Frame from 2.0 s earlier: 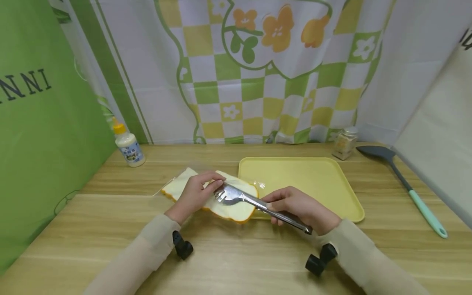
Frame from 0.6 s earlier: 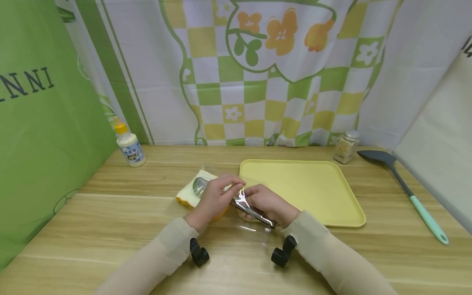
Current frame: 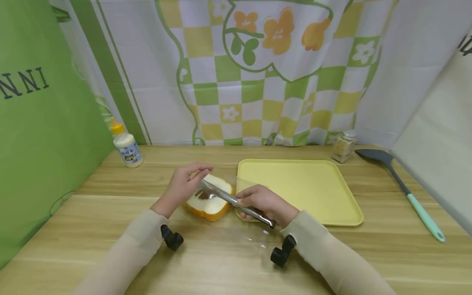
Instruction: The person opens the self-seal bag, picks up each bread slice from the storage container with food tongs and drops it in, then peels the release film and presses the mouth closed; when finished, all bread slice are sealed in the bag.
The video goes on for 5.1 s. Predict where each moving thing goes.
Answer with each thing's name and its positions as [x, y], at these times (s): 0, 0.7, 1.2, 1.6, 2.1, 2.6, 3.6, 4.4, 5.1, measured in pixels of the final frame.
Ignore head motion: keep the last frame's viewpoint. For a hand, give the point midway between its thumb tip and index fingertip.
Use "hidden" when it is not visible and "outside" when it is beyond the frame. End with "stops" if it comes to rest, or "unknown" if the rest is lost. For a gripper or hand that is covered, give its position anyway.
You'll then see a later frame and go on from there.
metal food tongs: [236, 203] [236, 204] [242, 198] [261, 199] [259, 201] [258, 204] [293, 201] [334, 198] [364, 196]
clear self-seal bag: [225, 205] [223, 204] [218, 200] [219, 199] [219, 200] [218, 203] [211, 195] stops
bread slice with orange crust: [209, 198] [207, 197] [206, 197] [204, 197] [204, 197] [202, 201] [194, 196] stops
bread slice with orange crust: [206, 216] [203, 214] [203, 214] [203, 214] [203, 214] [200, 219] [192, 215] stops
left hand: [217, 171] [215, 183] [210, 178] [208, 176] [211, 179] [208, 180] [190, 175] stops
right hand: [239, 200] [238, 200] [247, 195] [265, 195] [263, 198] [264, 202] [299, 198] [337, 195] [369, 193]

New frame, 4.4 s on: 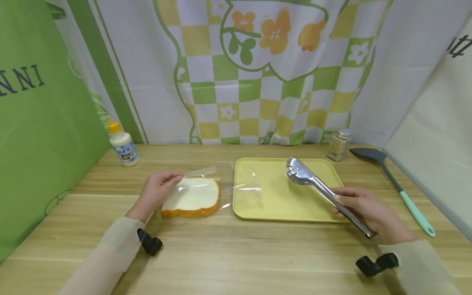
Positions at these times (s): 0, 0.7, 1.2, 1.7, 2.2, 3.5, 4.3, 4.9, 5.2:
metal food tongs: [330, 196] [356, 193] [363, 192] [365, 190] [365, 192] [365, 193] [374, 192] stops
clear self-seal bag: [212, 191] [211, 191] [211, 192] [211, 191] [212, 191] [212, 191] [213, 191] [223, 188] [222, 188]
left hand: [186, 175] [186, 176] [186, 176] [187, 177] [187, 177] [187, 175] [218, 142] [250, 159] [249, 166]
right hand: [333, 193] [363, 190] [371, 190] [370, 188] [370, 188] [370, 181] [346, 177] [314, 172] [287, 166]

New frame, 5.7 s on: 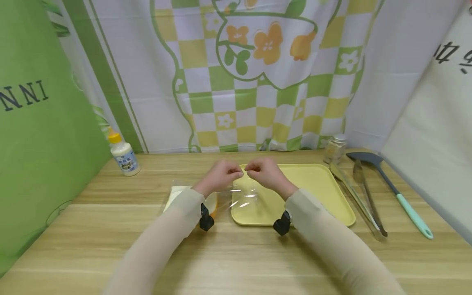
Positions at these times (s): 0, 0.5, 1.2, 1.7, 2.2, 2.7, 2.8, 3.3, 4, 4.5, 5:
clear self-seal bag: [218, 197] [215, 198] [214, 200] [214, 200] [213, 200] [212, 193] stops
thin release film strip: hidden hidden hidden hidden [254, 191] [256, 179] [258, 180] [274, 183] [279, 181] [283, 178] [308, 187]
left hand: [246, 174] [248, 179] [249, 179] [248, 179] [248, 180] [228, 165] [226, 164] [221, 162] stops
right hand: [250, 171] [255, 179] [255, 181] [253, 178] [255, 181] [274, 178] [279, 179] [307, 173] [330, 167] [344, 163] [356, 163]

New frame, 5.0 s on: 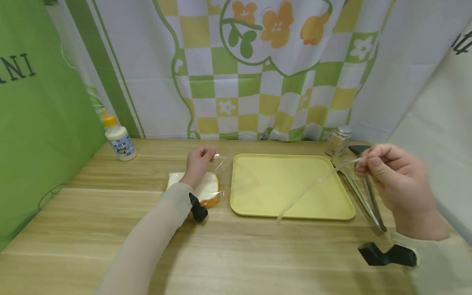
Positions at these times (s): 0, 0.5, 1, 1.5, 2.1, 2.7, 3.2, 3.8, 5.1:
clear self-seal bag: [211, 180] [211, 180] [211, 180] [211, 180] [211, 180] [211, 180] [211, 180] [211, 180] [187, 162]
bread slice with orange crust: [195, 186] [195, 186] [195, 186] [195, 186] [195, 186] [195, 186] [195, 186] [195, 186] [186, 175]
thin release film strip: [316, 184] [306, 206] [302, 231] [297, 230] [297, 227] [299, 227] [296, 229] [295, 237] [295, 237]
left hand: [218, 152] [219, 152] [219, 152] [219, 152] [219, 152] [219, 152] [219, 152] [219, 152] [191, 112]
right hand: [368, 161] [336, 197] [344, 222] [341, 212] [336, 209] [342, 220] [346, 203] [346, 192] [278, 188]

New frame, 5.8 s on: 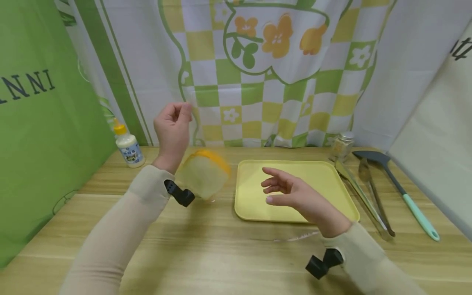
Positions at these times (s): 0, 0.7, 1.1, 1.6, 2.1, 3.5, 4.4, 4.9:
clear self-seal bag: [206, 159] [222, 161] [235, 166] [250, 185] [251, 186] stops
bread slice with orange crust: [202, 175] [218, 180] [230, 187] [254, 203] stops
bread slice with orange crust: [215, 159] [215, 159] [229, 162] [253, 178] [254, 180] [255, 181] [256, 176] [254, 175]
left hand: [194, 109] [211, 108] [202, 116] [198, 146] [201, 150] [204, 155] [216, 149] [219, 147]
right hand: [268, 181] [281, 134] [294, 128] [296, 134] [304, 143] [313, 151] [287, 132] [229, 150]

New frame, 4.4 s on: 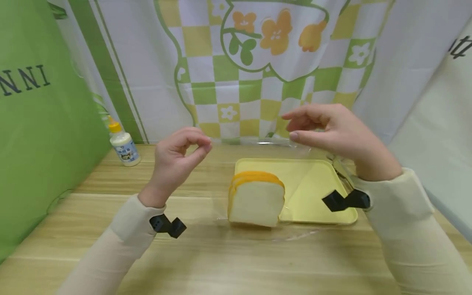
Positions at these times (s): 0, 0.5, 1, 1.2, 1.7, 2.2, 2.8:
clear self-seal bag: [255, 184] [252, 185] [253, 186] [253, 185] [251, 185] [246, 177] [195, 191]
bread slice with orange crust: [257, 203] [255, 203] [255, 203] [256, 204] [254, 204] [248, 197] [196, 207]
bread slice with orange crust: [254, 175] [253, 175] [254, 175] [254, 175] [252, 176] [245, 170] [196, 177]
left hand: [214, 147] [217, 145] [213, 146] [210, 147] [207, 148] [193, 141] [154, 141]
right hand: [286, 130] [227, 149] [254, 151] [269, 152] [297, 152] [296, 142] [241, 152]

